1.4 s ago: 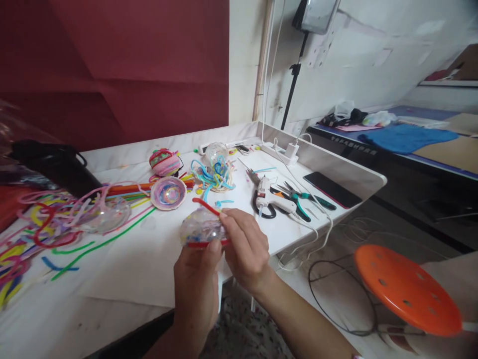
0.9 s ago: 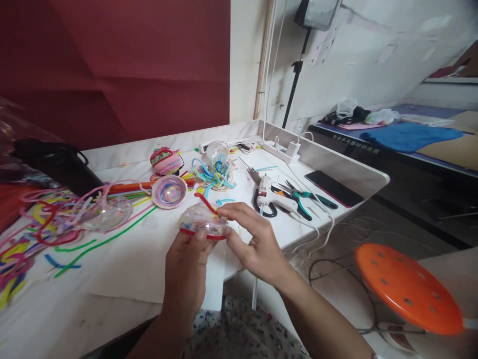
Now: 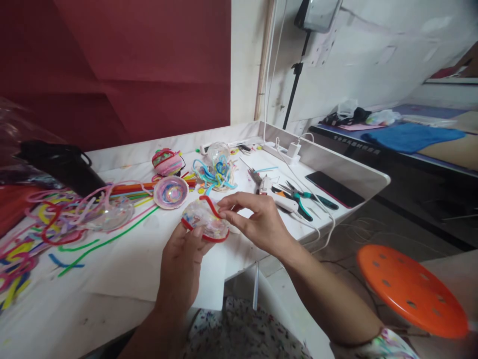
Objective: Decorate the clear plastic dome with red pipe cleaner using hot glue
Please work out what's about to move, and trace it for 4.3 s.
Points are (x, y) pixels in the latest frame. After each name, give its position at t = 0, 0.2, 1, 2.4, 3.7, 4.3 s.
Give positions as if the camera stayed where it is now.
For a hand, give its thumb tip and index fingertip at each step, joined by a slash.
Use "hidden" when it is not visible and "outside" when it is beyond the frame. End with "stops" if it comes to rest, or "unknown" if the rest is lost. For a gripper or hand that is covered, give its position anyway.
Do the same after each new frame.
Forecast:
clear plastic dome with red pipe cleaner trim: (205, 221) (205, 221) (201, 222) (196, 227) (196, 230) (206, 232)
left hand: (204, 222)/(203, 211) (204, 224)/(203, 211) (206, 231)/(205, 218) (200, 217)/(196, 214) (204, 233)/(198, 220) (210, 234)/(204, 223)
right hand: (220, 213)/(216, 209) (218, 214)/(216, 210) (213, 217)/(212, 220) (211, 227)/(204, 229) (199, 218)/(197, 225) (203, 222)/(200, 215)

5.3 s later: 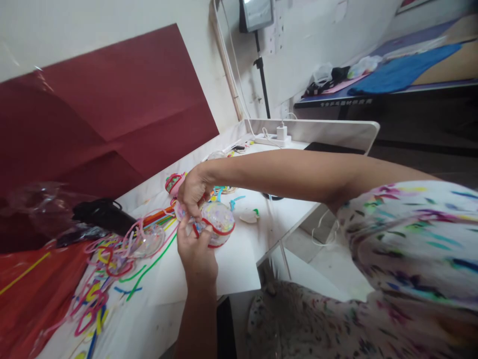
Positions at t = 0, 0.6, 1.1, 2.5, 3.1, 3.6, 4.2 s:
clear plastic dome with red pipe cleaner trim: (216, 223) (221, 226) (197, 218) (202, 200) (201, 198) (203, 193) (205, 192)
left hand: (210, 223)/(192, 211) (200, 222)/(195, 211) (178, 220)/(177, 209) (193, 209)/(190, 216) (194, 200)/(195, 210) (201, 197)/(195, 201) (200, 197)/(195, 194)
right hand: (177, 213)/(192, 210) (177, 203)/(195, 205) (203, 204)/(201, 200) (208, 201)/(209, 195) (195, 200)/(201, 194) (198, 194)/(206, 188) (198, 191)/(208, 186)

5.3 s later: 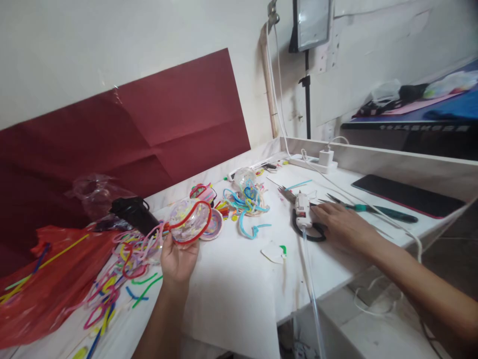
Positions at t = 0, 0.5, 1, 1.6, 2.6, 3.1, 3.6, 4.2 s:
clear plastic dome with red pipe cleaner trim: (190, 220) (194, 216) (203, 213) (218, 207) (225, 222) (238, 224) (242, 224) (242, 227)
white hot glue gun: (304, 210) (312, 204) (340, 207) (378, 201) (235, 262) (262, 241) (269, 231) (270, 229)
left hand: (172, 229)/(171, 233) (178, 229)/(177, 232) (193, 223)/(189, 224) (211, 217)/(205, 216) (218, 226)/(214, 226) (226, 230)/(216, 216) (231, 233)/(224, 221) (234, 236)/(224, 223)
right hand: (327, 225)/(311, 216) (324, 217)/(319, 213) (345, 216)/(348, 224) (373, 213)/(360, 210) (262, 271)/(249, 271) (269, 245)/(258, 250) (276, 234)/(270, 239) (282, 237)/(267, 232)

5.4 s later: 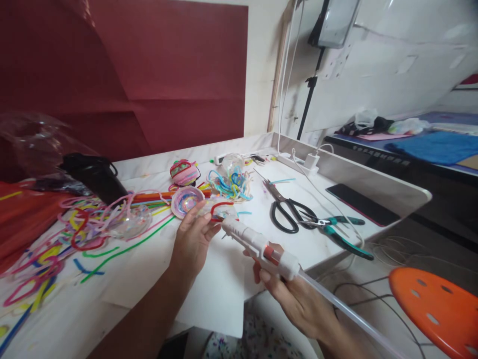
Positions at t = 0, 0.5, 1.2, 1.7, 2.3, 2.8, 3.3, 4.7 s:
white hot glue gun: (261, 250) (260, 250) (258, 249) (258, 247) (261, 243) (261, 246) (261, 248) (274, 242)
right hand: (263, 267)/(259, 273) (262, 269)/(256, 271) (261, 269)/(253, 267) (262, 268)/(253, 262) (265, 263)/(257, 260) (267, 265)/(256, 259) (270, 271)/(257, 262) (271, 262)/(250, 256)

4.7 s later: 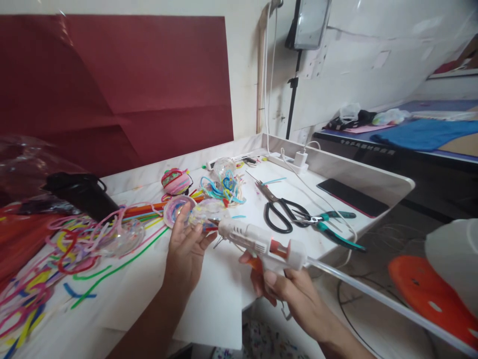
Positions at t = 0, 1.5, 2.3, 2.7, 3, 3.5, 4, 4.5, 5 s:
clear plastic dome with red pipe cleaner trim: (209, 216) (213, 217) (216, 221) (215, 221) (215, 222) (215, 224) (214, 234) (214, 234) (214, 221)
white hot glue gun: (263, 247) hidden (283, 207) stops
left hand: (202, 223)/(189, 204) (206, 226)/(190, 205) (209, 228)/(194, 206) (208, 227)/(194, 205) (209, 226)/(194, 205) (210, 227)/(204, 213) (204, 225)/(199, 224) (205, 229)/(197, 222) (201, 224)/(193, 216)
right hand: (262, 268)/(243, 264) (255, 213)/(248, 205) (223, 212)/(218, 216) (223, 213)/(215, 220) (226, 213)/(217, 221) (220, 218)/(220, 225) (216, 227)/(218, 230) (219, 224)/(211, 230) (234, 212)/(230, 208)

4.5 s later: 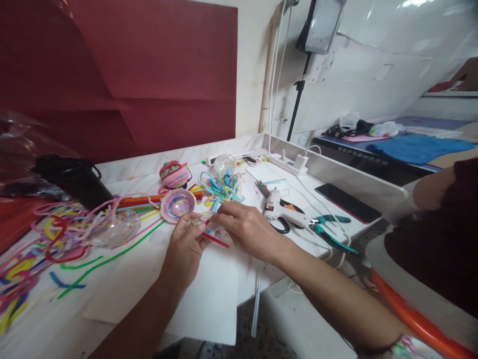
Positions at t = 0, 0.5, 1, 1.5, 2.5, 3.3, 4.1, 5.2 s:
clear plastic dome with red pipe cleaner trim: (214, 229) (215, 217) (216, 213) (215, 214) (214, 213) (217, 214) (217, 213) (213, 203)
left hand: (206, 224)/(197, 216) (203, 219)/(193, 210) (205, 222)/(195, 208) (206, 221)/(194, 206) (214, 226)/(194, 207) (219, 232)/(200, 208) (218, 228)/(201, 208) (199, 213)/(190, 200)
right hand: (220, 220)/(211, 225) (236, 208)/(232, 205) (226, 207)/(230, 205) (224, 210)/(229, 205) (210, 217)/(220, 205) (212, 215)/(223, 206) (211, 215)/(222, 206) (207, 213)/(228, 191)

